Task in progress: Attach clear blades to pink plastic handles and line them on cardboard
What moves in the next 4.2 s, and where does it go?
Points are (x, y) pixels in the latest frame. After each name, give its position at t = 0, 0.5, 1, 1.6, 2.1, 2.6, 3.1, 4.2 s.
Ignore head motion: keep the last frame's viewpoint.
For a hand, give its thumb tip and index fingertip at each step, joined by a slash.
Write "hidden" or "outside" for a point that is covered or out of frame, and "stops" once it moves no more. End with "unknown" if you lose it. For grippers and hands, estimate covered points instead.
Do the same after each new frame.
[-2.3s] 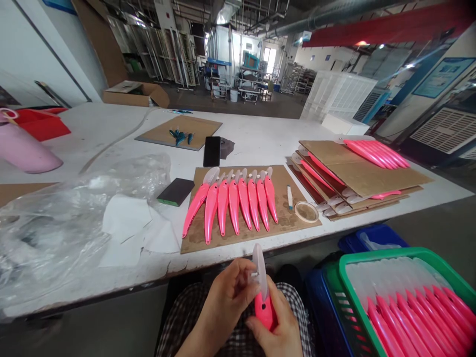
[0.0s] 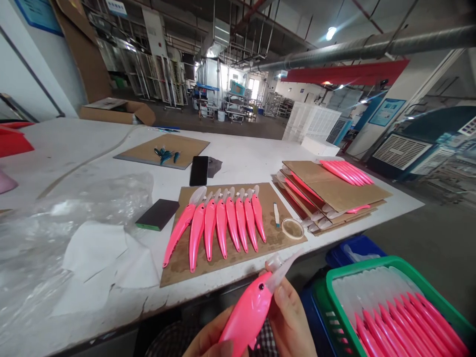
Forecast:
pink lure with clear blade: (248, 315) (248, 314) (210, 289) (167, 281) (170, 281) (173, 277) stops
small tape-wrapped knife: (277, 215) (277, 215) (277, 215) (273, 210) (266, 208) (235, 247) stops
right hand: (279, 286)/(268, 273) (278, 287)/(269, 279) (251, 285)/(243, 280) (275, 217)/(276, 215) (269, 213)/(270, 215) (225, 257)/(225, 254) (224, 259)/(222, 257) (223, 260)/(222, 262)

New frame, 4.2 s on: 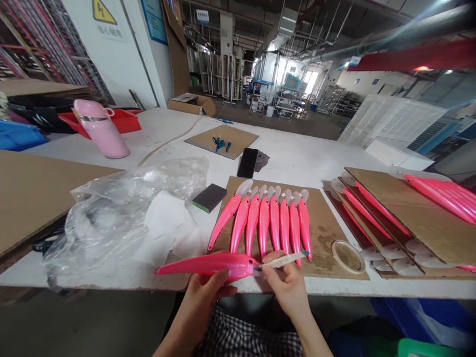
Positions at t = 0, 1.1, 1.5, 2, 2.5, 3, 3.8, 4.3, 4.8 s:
left hand: (230, 266)/(229, 265) (230, 265)/(230, 257) (229, 266)/(228, 257) (229, 266)/(229, 258) (229, 265)/(228, 264) (230, 265)/(229, 262) (230, 265)/(227, 255) stops

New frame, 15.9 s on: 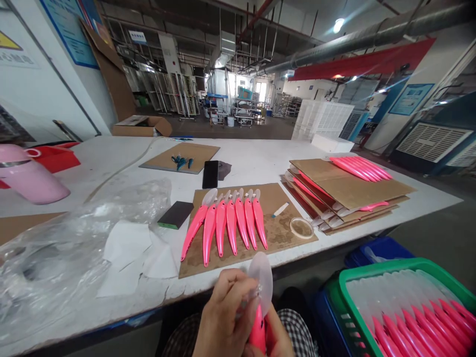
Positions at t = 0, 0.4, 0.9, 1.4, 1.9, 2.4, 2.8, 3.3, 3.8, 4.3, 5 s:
left hand: (250, 296)/(258, 289) (248, 292)/(258, 300) (241, 296)/(247, 280) (244, 298)/(252, 286) (245, 289)/(248, 290) (247, 296)/(251, 294) (230, 289)/(245, 281) (247, 299)/(247, 289) (248, 295)/(248, 287) (248, 295)/(248, 290) (248, 300)/(248, 292)

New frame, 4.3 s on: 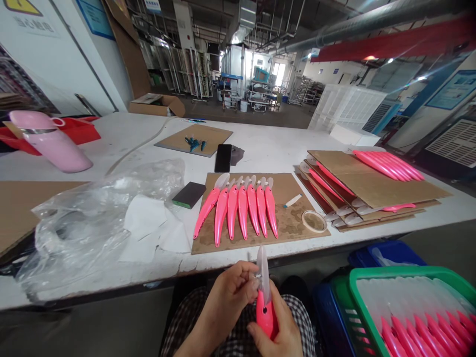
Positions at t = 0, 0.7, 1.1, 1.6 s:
left hand: (260, 280)/(259, 275) (260, 284)/(259, 276) (255, 284)/(261, 279) (252, 277)/(253, 289)

